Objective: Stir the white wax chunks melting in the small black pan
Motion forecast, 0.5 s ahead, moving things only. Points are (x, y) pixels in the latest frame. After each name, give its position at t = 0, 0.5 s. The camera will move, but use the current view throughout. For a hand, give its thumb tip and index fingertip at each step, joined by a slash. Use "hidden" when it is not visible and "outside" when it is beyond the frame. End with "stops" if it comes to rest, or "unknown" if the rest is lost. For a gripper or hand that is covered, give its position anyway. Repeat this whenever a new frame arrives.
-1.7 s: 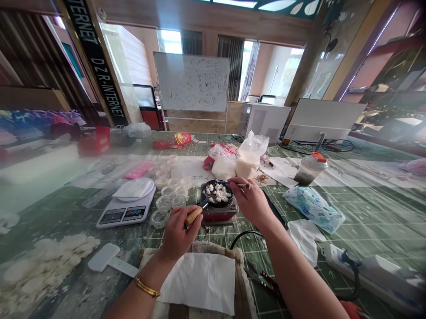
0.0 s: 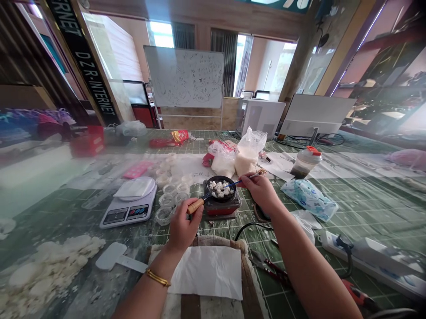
right hand: (242, 177)/(238, 185) (252, 180)/(249, 185)

